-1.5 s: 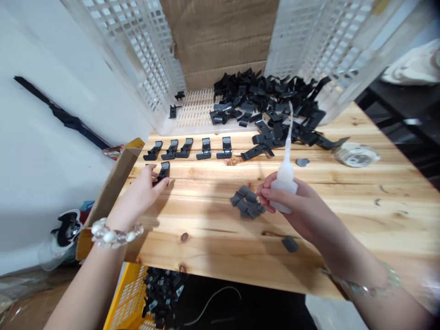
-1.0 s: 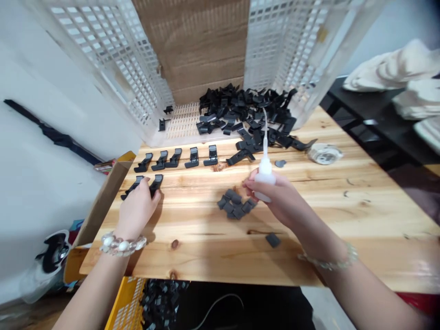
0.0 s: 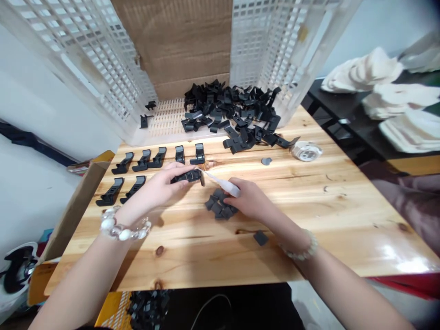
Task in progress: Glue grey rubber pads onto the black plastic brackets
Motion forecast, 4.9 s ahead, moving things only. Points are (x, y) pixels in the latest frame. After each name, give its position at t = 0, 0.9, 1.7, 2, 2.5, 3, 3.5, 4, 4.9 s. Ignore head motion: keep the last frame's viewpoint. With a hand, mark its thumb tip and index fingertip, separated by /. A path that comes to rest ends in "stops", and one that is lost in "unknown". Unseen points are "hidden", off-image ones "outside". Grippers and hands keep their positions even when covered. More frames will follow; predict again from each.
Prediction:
white glue bottle with long nozzle: (229, 187) (237, 182) (240, 183) (235, 185) (228, 195) (229, 194) (242, 180) (251, 160) (280, 166)
black plastic bracket: (188, 176) (202, 206) (201, 202) (204, 202) (207, 202) (209, 203) (206, 198) (200, 192) (206, 205)
grey rubber pad: hidden (213, 192) (218, 199) (214, 199) (208, 207) (209, 206) (208, 199) (203, 192) (210, 202)
left hand: (192, 180)/(197, 167) (211, 192)/(215, 196) (213, 202)/(212, 195) (211, 214)/(213, 195) (215, 217)/(213, 191) (213, 209)/(215, 191) (215, 199)/(219, 189) (209, 194)/(214, 181) (216, 204)/(224, 199)
right hand: (227, 200)/(227, 195) (218, 196)/(223, 185) (220, 197)/(225, 188) (215, 197)/(220, 191) (208, 203)/(214, 203) (212, 205)/(218, 203) (230, 174)/(232, 175) (250, 163)/(253, 158) (271, 167)/(282, 168)

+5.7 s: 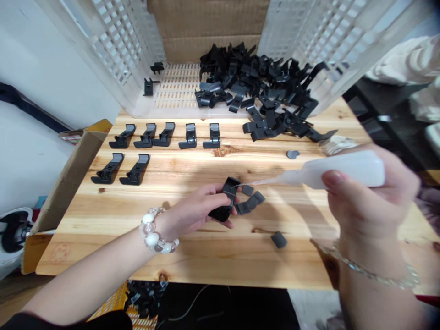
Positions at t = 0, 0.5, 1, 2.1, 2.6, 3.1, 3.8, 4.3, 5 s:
white glue bottle with long nozzle: (339, 169) (333, 171) (343, 171) (336, 178) (336, 180) (367, 160) (261, 185) (271, 179) (266, 187)
black plastic bracket: (225, 200) (226, 200) (226, 200) (225, 198) (226, 198) (226, 191) (234, 191) (237, 196) (239, 200)
grey rubber pad: (229, 196) (230, 197) (230, 197) (229, 194) (229, 194) (229, 191) (236, 192) (244, 185) (242, 189)
left hand: (236, 202)/(244, 199) (237, 203)/(243, 202) (237, 201)/(243, 201) (234, 197)/(241, 195) (236, 197)/(242, 195) (236, 194)/(243, 186) (243, 198)/(244, 186) (246, 201)/(249, 193) (245, 204)/(248, 195)

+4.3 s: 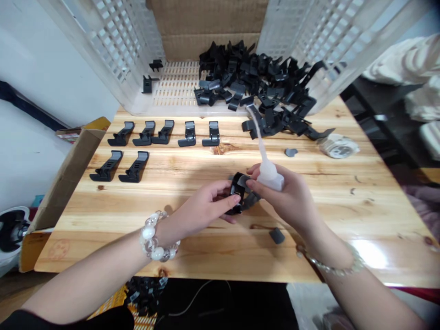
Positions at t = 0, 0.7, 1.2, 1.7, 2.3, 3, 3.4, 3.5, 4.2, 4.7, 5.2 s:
white glue bottle with long nozzle: (269, 176) (265, 183) (264, 184) (268, 176) (267, 178) (259, 183) (268, 179) (265, 180) (278, 168) (290, 165) (290, 166)
black plastic bracket: (236, 192) (239, 196) (238, 197) (239, 198) (241, 198) (232, 208) (229, 207) (228, 208) (218, 201) (162, 165) (160, 164)
grey rubber pad: (243, 182) (241, 185) (241, 186) (241, 187) (242, 187) (235, 192) (235, 191) (234, 192) (224, 183) (163, 150) (164, 151)
left hand: (245, 197)/(248, 190) (244, 200)/(247, 192) (246, 201)/(247, 194) (244, 204)/(247, 195) (245, 204)/(250, 196) (241, 193)/(241, 196) (237, 188)/(238, 195) (236, 189)/(238, 194) (233, 181)/(228, 184) (169, 151)/(168, 144) (182, 155)/(179, 137)
right hand: (246, 181)/(251, 179) (248, 185)/(250, 184) (246, 185)/(250, 184) (244, 187)/(253, 180) (244, 188)/(252, 181) (237, 196)/(245, 187) (243, 192)/(251, 183) (241, 193)/(250, 185) (253, 176)/(262, 173) (265, 168)/(270, 167) (266, 173)/(272, 171)

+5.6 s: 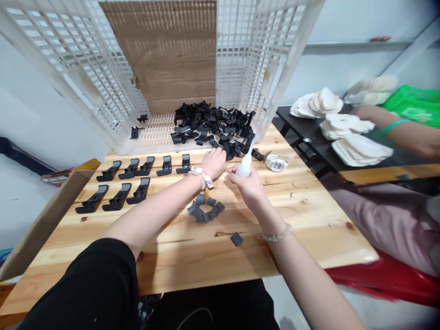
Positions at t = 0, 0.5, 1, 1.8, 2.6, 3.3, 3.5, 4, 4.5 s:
white glue bottle with long nozzle: (244, 168) (221, 184) (225, 182) (220, 193) (211, 197) (222, 178) (222, 177) (250, 168) (244, 174)
black plastic bracket: hidden (184, 178) (188, 195) (187, 211) (195, 204) (190, 200) (188, 200) (188, 208) (190, 213)
grey rubber pad: hidden hidden (208, 194) (199, 204) (195, 206) (190, 202) (189, 201) (190, 206) (192, 211)
left hand: (226, 163)/(226, 159) (188, 177)/(191, 178) (186, 200)/(195, 192) (189, 199)/(196, 202) (195, 210)/(203, 201) (193, 200)/(201, 199) (193, 198)/(200, 200) (194, 203)/(199, 210) (198, 210)/(200, 218)
right hand: (226, 173)/(235, 171) (215, 193)/(215, 190) (207, 192)/(213, 190) (201, 206)/(205, 205) (196, 206)/(200, 204) (212, 178)/(219, 181) (219, 173)/(222, 173) (244, 163)/(251, 167) (236, 174)/(248, 176)

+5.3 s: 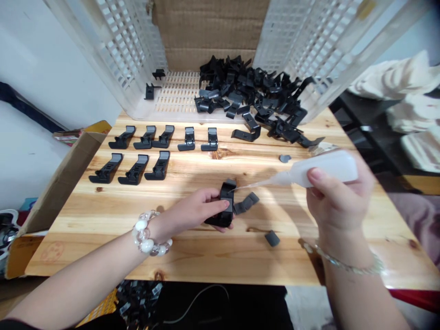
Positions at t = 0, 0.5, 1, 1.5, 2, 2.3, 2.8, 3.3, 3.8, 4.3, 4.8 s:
white glue bottle with long nozzle: (321, 170) (320, 170) (328, 170) (317, 174) (317, 175) (327, 162) (266, 181) (251, 194) (261, 187) (259, 189) (259, 192)
black plastic bracket: (223, 204) (223, 205) (223, 205) (222, 204) (223, 205) (222, 199) (226, 194) (227, 197) (230, 202) stops
grey rubber pad: (226, 201) (226, 202) (226, 202) (225, 200) (226, 199) (224, 197) (227, 198) (231, 200) (234, 190) stops
left hand: (234, 202)/(233, 211) (236, 203)/(233, 211) (235, 202)/(233, 210) (232, 198)/(232, 209) (233, 199)/(233, 209) (230, 196)/(232, 204) (233, 198)/(238, 192) (235, 198)/(243, 195) (237, 207)/(244, 206) stops
right hand: (305, 170)/(318, 167) (304, 169)/(317, 169) (308, 170)/(325, 170) (297, 175)/(306, 170) (297, 176)/(309, 173) (314, 163)/(325, 163) (246, 191)/(251, 183) (233, 199)/(236, 200) (240, 189)/(244, 189) (239, 192)/(242, 193) (241, 193)/(242, 193)

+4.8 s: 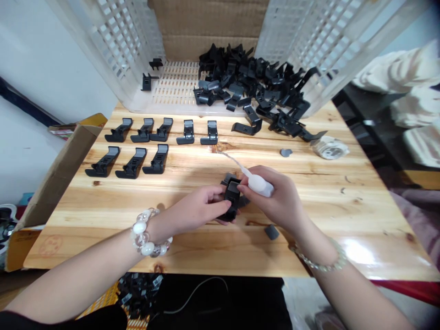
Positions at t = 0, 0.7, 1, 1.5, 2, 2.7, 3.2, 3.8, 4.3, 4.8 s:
white glue bottle with long nozzle: (259, 185) (255, 189) (259, 183) (254, 182) (282, 164) (277, 167) (277, 167) (280, 165) (283, 164) (284, 165)
black plastic bracket: (231, 199) (230, 202) (231, 199) (224, 205) (218, 205) (217, 205) (210, 191) (191, 165) hidden hidden
black plastic bracket: (246, 128) (246, 128) (246, 128) (246, 128) (246, 128) (246, 128) (246, 128) (246, 128) (246, 128) (258, 111)
grey rubber pad: (234, 187) (233, 189) (235, 186) (229, 190) (225, 189) (224, 188) (215, 177) hidden hidden hidden
left hand: (236, 204)/(243, 201) (234, 203)/(244, 199) (235, 204)/(243, 200) (234, 192)/(235, 197) (232, 189)/(233, 196) (230, 188)/(231, 196) (219, 175)/(223, 179) (197, 168)/(192, 145) (233, 146)/(231, 135) (252, 116)/(253, 119)
right hand: (241, 187)/(242, 186) (243, 189)/(242, 188) (240, 186)/(245, 184) (234, 191)/(239, 187) (254, 171)/(262, 171) (249, 174)/(259, 174) (249, 175)/(259, 174) (254, 170)/(263, 173) (258, 166)/(266, 169) (261, 167)/(267, 166)

